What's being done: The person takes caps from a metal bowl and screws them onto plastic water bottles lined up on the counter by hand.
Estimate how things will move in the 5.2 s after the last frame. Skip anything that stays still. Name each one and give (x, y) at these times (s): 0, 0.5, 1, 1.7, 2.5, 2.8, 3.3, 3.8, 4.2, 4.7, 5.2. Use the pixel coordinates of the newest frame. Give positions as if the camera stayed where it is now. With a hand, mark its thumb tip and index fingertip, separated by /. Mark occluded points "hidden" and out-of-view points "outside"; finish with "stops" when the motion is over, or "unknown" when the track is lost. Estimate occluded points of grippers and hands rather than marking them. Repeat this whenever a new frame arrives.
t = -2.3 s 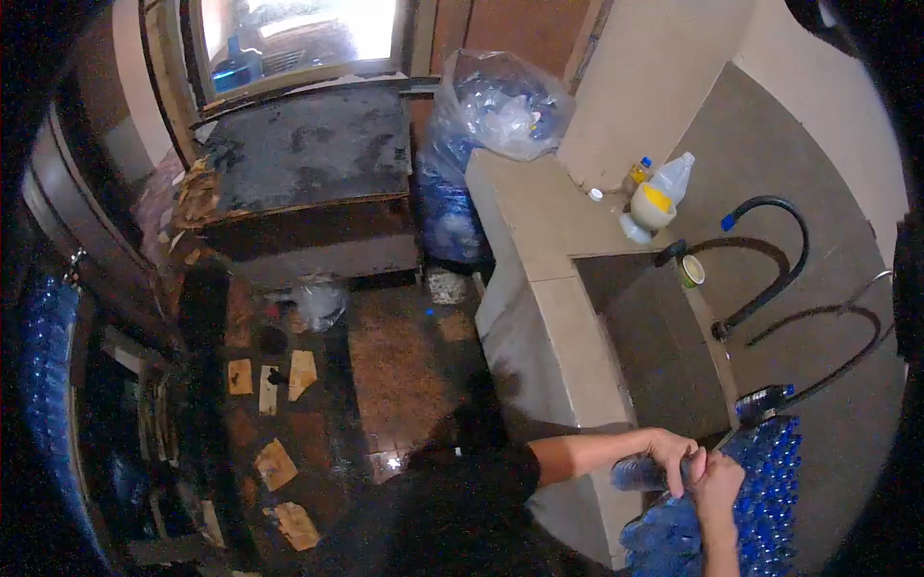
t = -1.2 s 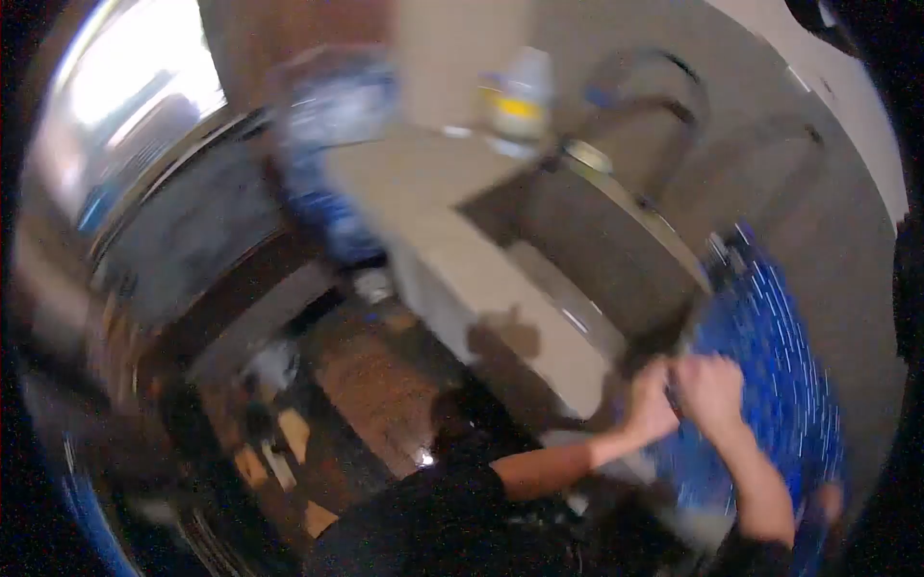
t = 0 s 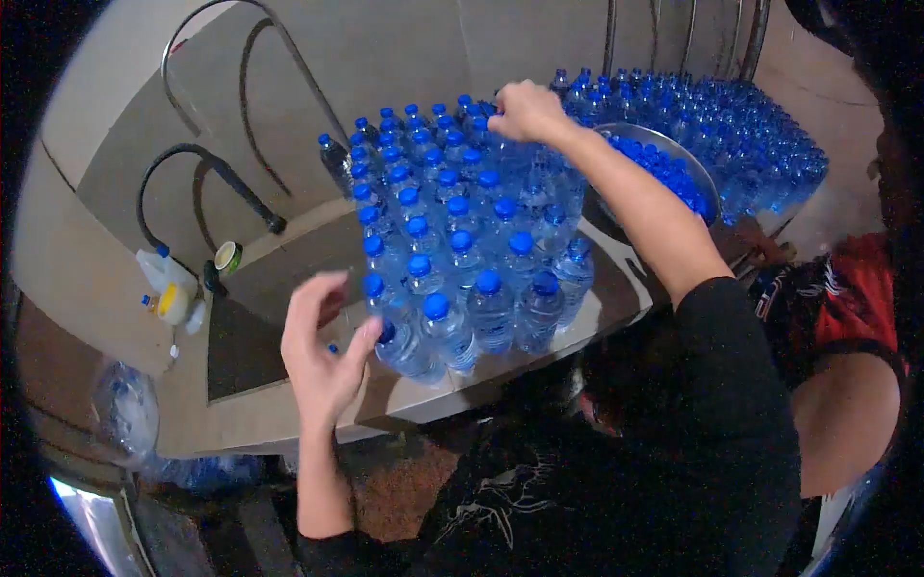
clear plastic water bottle: hidden (531, 220) (520, 115) (276, 397) (279, 408) (298, 377) (299, 389) (297, 374) (441, 119) (522, 189) hidden
blue bottle cap: hidden hidden (633, 169) (312, 261) (247, 383) (256, 376) (271, 363) (287, 350) (386, 251) (507, 150) hidden
left hand: (374, 321)/(344, 279) (536, 208)/(521, 181) (485, 71)/(461, 55) (271, 384)/(255, 363) (299, 386)/(294, 364) (309, 382)/(262, 328) (330, 377)/(321, 341) (322, 379)/(272, 328) (286, 423)/(275, 404) (359, 328)/(342, 294) (563, 237)/(548, 204)
right hand: (499, 122)/(508, 111) (623, 164)/(631, 154) (642, 183)/(633, 170) (317, 270)/(308, 242) (248, 388)/(244, 370) (278, 342)/(291, 323) (273, 359)/(291, 348) (285, 366)/(293, 338) outside/(469, 4) (508, 164)/(521, 154) (652, 209)/(652, 199)

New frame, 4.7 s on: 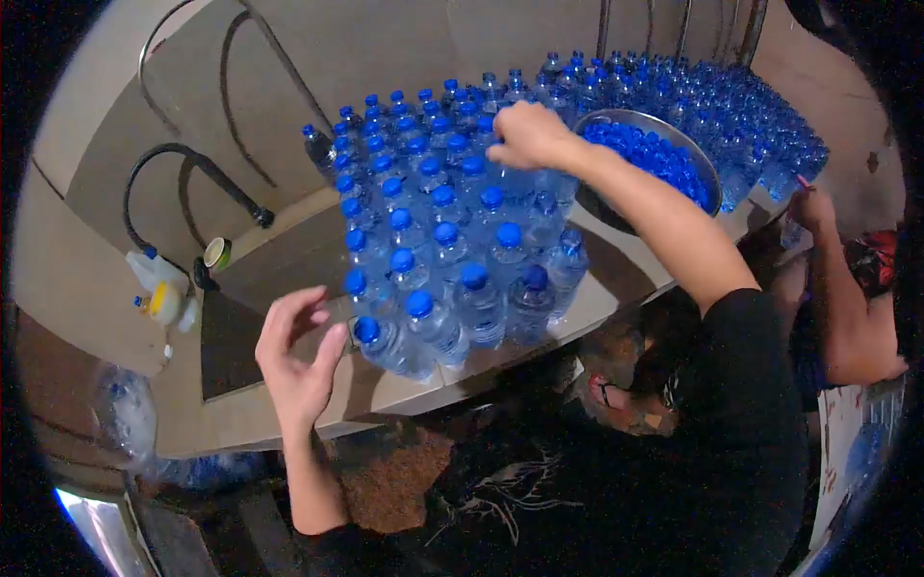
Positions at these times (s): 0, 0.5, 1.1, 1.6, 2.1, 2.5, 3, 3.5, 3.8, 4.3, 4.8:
clear plastic water bottle: hidden (552, 237) (310, 179) (275, 381) (284, 379) (283, 376) (287, 372) (289, 381) (280, 393) (305, 387) (286, 395)
blue bottle cap: hidden hidden hidden hidden hidden hidden (574, 336) (273, 386) (251, 367) (263, 361) (274, 356)
left hand: (341, 328)/(322, 294) (554, 226)/(539, 192) (207, 133)/(200, 98) (266, 374)/(250, 353) (277, 363)/(262, 348) (274, 364)/(263, 349) (293, 349)/(275, 340) (296, 361)/(295, 351) (300, 363)/(299, 342) (312, 347)/(281, 336) (302, 390)/(274, 327)
right hand: (496, 150)/(510, 139) (648, 195)/(648, 185) (656, 182)/(656, 175) (662, 160)/(664, 144) (679, 155)/(704, 138) (680, 153)/(707, 141) (582, 338)/(595, 317) (285, 402)/(266, 373) (262, 365)/(240, 362) (271, 348)/(280, 332) (272, 363)/(273, 342)

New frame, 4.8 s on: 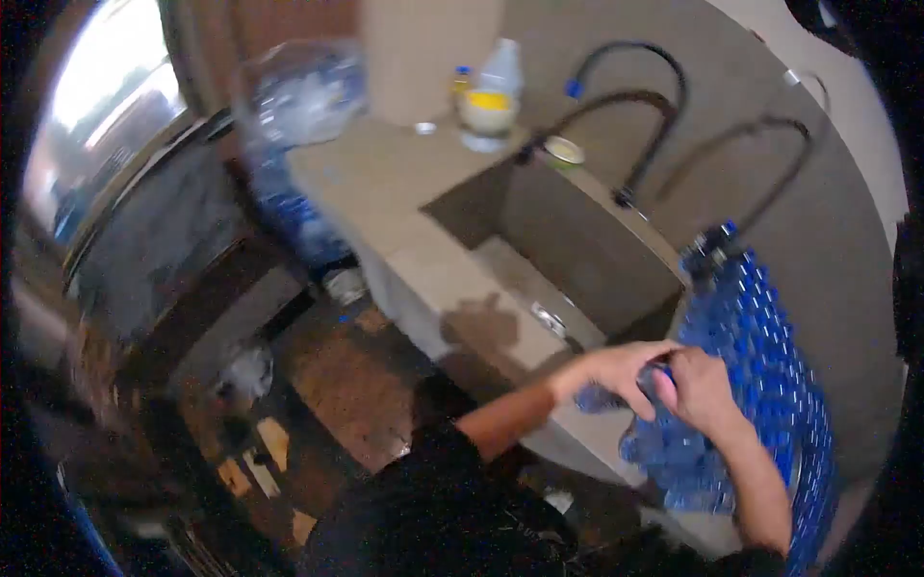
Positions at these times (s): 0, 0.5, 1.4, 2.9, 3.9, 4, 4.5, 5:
clear plastic water bottle: (614, 392) (619, 400) (826, 481) hidden hidden hidden hidden hidden
clear plastic water bottle: hidden hidden hidden (812, 374) (656, 407) (635, 407) (609, 393) (621, 380)
blue bottle cap: hidden hidden hidden hidden (821, 427) (804, 415) (659, 372) (647, 360)
left hand: (648, 418)/(683, 360) (645, 426)/(662, 398) (732, 508)/(774, 477) (834, 357)/(833, 336) (666, 386)/(674, 358) (645, 390)/(653, 366) (641, 397)/(648, 367) (649, 381)/(641, 355)

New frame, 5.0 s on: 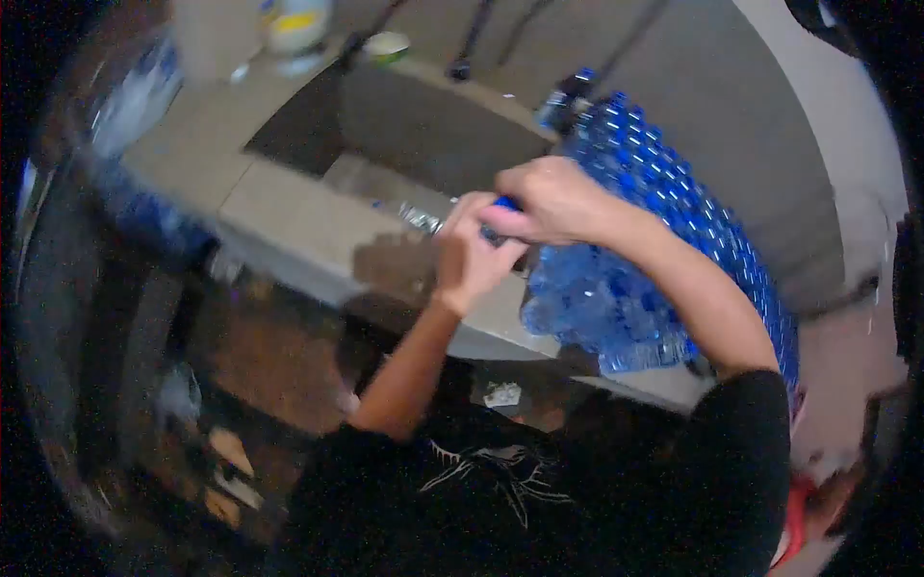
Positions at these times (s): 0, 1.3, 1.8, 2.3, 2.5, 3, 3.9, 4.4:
clear plastic water bottle: (484, 238) (512, 291) (518, 300) (511, 312) (519, 309) (781, 208) (716, 237) hidden
blue bottle cap: (505, 206) hidden hidden hidden hidden hidden (728, 211) hidden
left hand: (522, 233)/(500, 205) (522, 245)/(493, 207) (540, 253)/(517, 217) (532, 266)/(515, 222) (543, 265)/(514, 214) (365, 324)/(356, 310) (673, 302)/(673, 291) (745, 295)/(748, 287)
right hand: (490, 218)/(516, 201) (519, 241)/(527, 241) (531, 244)/(539, 252) (517, 243)/(530, 250) (527, 249)/(531, 250) (836, 212)/(823, 211) (731, 220)/(733, 217) (717, 339)/(716, 332)

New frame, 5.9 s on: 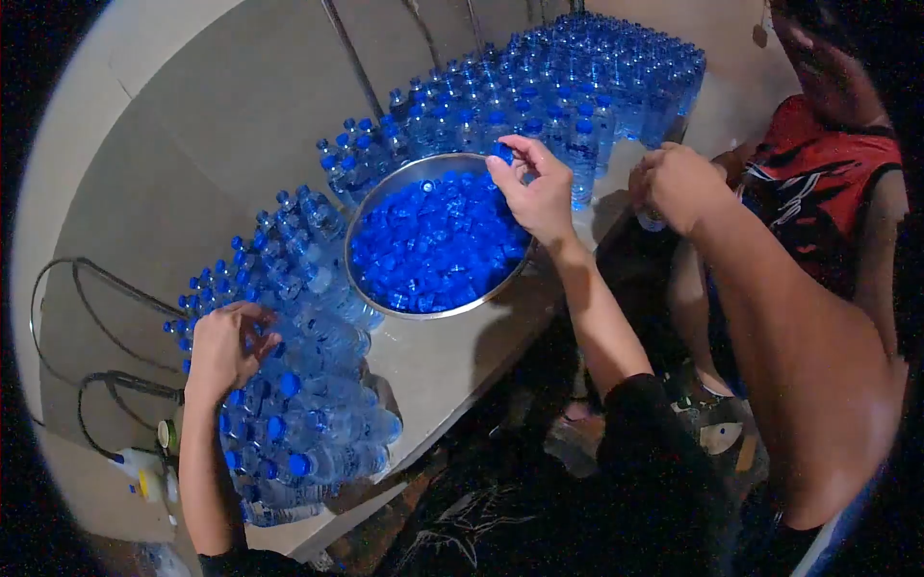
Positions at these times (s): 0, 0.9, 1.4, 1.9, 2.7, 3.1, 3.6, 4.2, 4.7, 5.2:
clear plastic water bottle: hidden hidden hidden (274, 281) (166, 257) (143, 527) (224, 557) (224, 549) (236, 544) (230, 540)
blue bottle cap: (501, 154) (509, 159) (490, 212) (500, 227) (478, 225) (234, 322) (190, 551) (196, 532) hidden hidden
left hand: (270, 339)/(264, 322) (256, 361)/(249, 343) (229, 309)/(219, 293) (273, 272)/(254, 266) (110, 251)/(107, 256) (113, 512)/(104, 497) (211, 546)/(196, 533) (215, 538)/(208, 530) (229, 531)/(203, 523) (222, 512)/(215, 503)
right hand: (492, 167)/(501, 145) (517, 156)/(504, 141) (488, 221)/(486, 196) (500, 239)/(500, 214) (474, 240)/(481, 217) (236, 336)/(228, 307) (193, 549)/(183, 550) (203, 542)/(195, 525) (204, 528)/(206, 514) (203, 538)/(207, 526)

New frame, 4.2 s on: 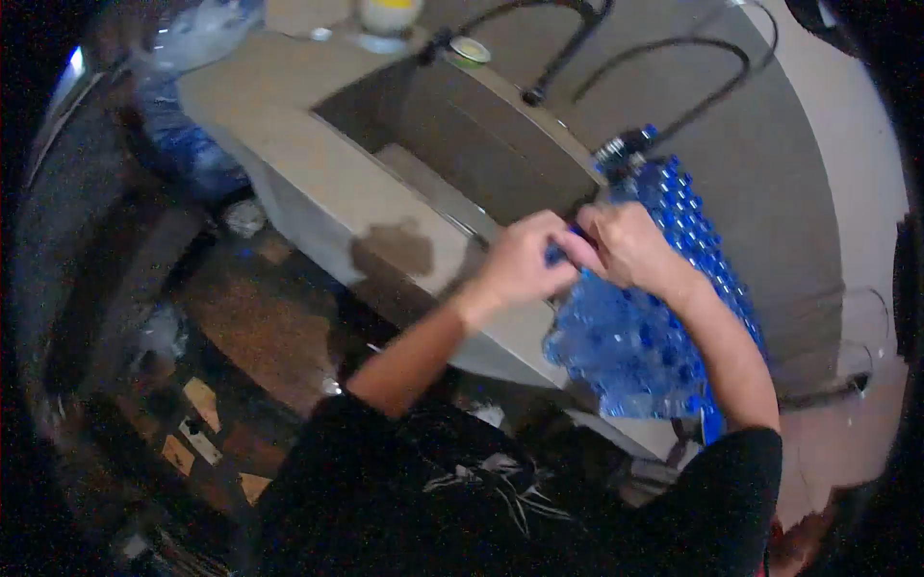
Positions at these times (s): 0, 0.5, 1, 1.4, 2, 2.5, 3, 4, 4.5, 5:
clear plastic water bottle: (531, 267) (525, 278) (548, 280) (538, 298) (680, 267) (761, 307) (728, 315) hidden hidden hidden
clear plastic water bottle: hidden hidden hidden hidden hidden hidden hidden (789, 302) (518, 278) (488, 256)
blue bottle cap: (577, 234) hidden hidden hidden hidden (790, 299) (741, 300) hidden hidden hidden
blue bottle cap: hidden hidden hidden hidden hidden hidden hidden hidden (749, 303) (542, 227)
left hand: (573, 271)/(569, 249) (575, 290)/(564, 230) (577, 265)/(568, 240) (559, 291)/(557, 247) (545, 295)/(537, 243) (496, 311)/(493, 302) (735, 333)/(742, 317) (810, 289)/(812, 253) (545, 252)/(557, 225) (536, 255)/(543, 220)
right hand: (567, 248)/(591, 237) (563, 235)/(582, 242) (572, 247)/(584, 255) (555, 259)/(568, 265) (731, 251)/(730, 255) (788, 294)/(791, 295) (739, 309)/(741, 303) (725, 393)/(733, 386) (747, 314)/(754, 290) (557, 242)/(537, 212)

